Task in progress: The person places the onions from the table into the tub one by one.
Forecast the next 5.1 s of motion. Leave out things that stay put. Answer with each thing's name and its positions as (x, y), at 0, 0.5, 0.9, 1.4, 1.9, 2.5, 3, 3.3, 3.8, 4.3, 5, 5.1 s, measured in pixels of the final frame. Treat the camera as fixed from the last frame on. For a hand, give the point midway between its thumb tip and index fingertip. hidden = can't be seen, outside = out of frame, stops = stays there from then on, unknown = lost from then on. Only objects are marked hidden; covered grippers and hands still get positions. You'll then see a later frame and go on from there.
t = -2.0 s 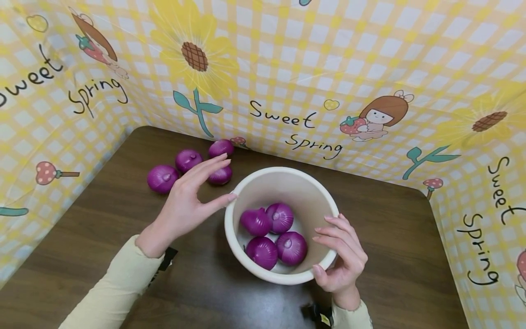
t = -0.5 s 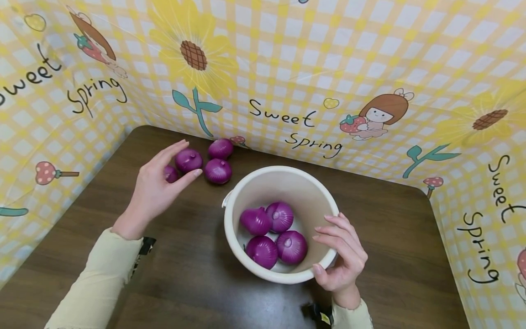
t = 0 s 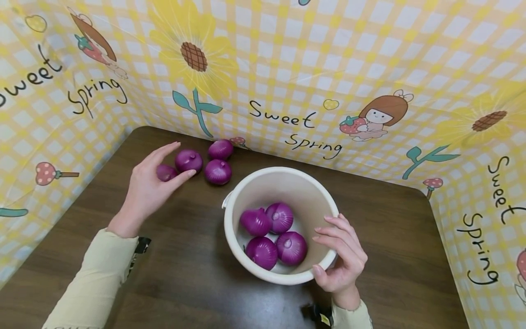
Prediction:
left hand: (181, 160) (172, 161) (169, 166) (167, 171) (165, 175) (162, 176) (161, 178) (160, 178) (160, 177) (161, 175) (164, 169) (164, 169)

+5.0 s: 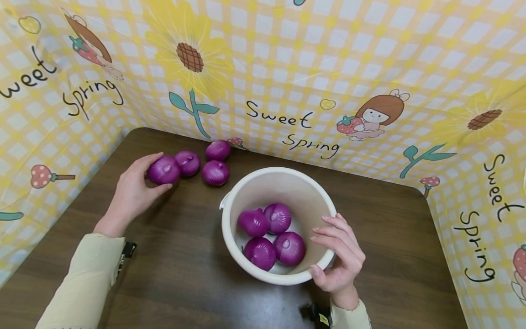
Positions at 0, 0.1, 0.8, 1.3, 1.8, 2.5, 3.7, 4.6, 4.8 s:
purple onion: (164, 171) (164, 170) (171, 168) (180, 167) (184, 164) (197, 163) (219, 165) (248, 188) (251, 190)
left hand: (161, 171) (161, 170) (168, 168) (176, 167) (179, 166) (192, 167) (213, 173) (241, 191) (244, 195)

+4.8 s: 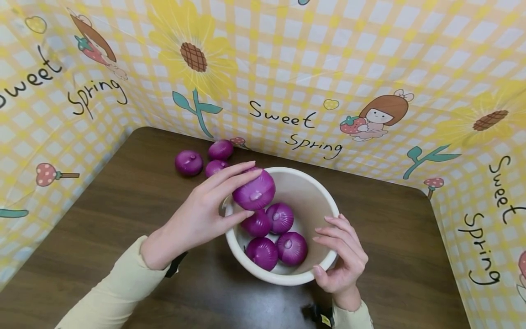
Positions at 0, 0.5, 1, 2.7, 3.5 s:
purple onion: (254, 190) (266, 200) (277, 214) (283, 241) (283, 241)
left hand: (247, 194) (258, 204) (270, 219) (262, 206) (243, 183)

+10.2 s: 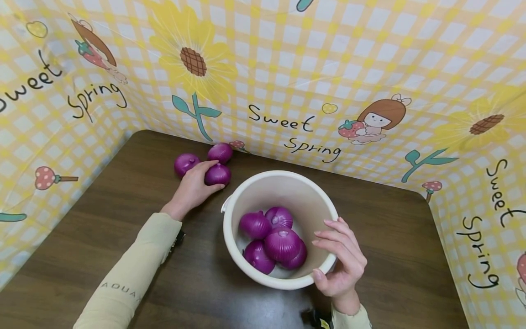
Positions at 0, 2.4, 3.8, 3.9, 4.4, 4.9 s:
purple onion: (218, 176) (220, 165) (228, 160) (229, 160) (234, 162) (241, 166)
left hand: (213, 173) (217, 165) (222, 163) (224, 163) (228, 165) (234, 170)

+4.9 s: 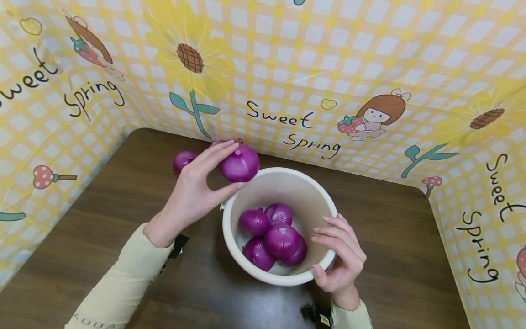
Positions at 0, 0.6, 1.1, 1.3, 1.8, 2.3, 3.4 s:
purple onion: (239, 164) (247, 170) (254, 177) (258, 180) (265, 188) (274, 195) (280, 194)
left hand: (232, 167) (240, 174) (246, 181) (250, 184) (257, 191) (266, 199) (272, 196)

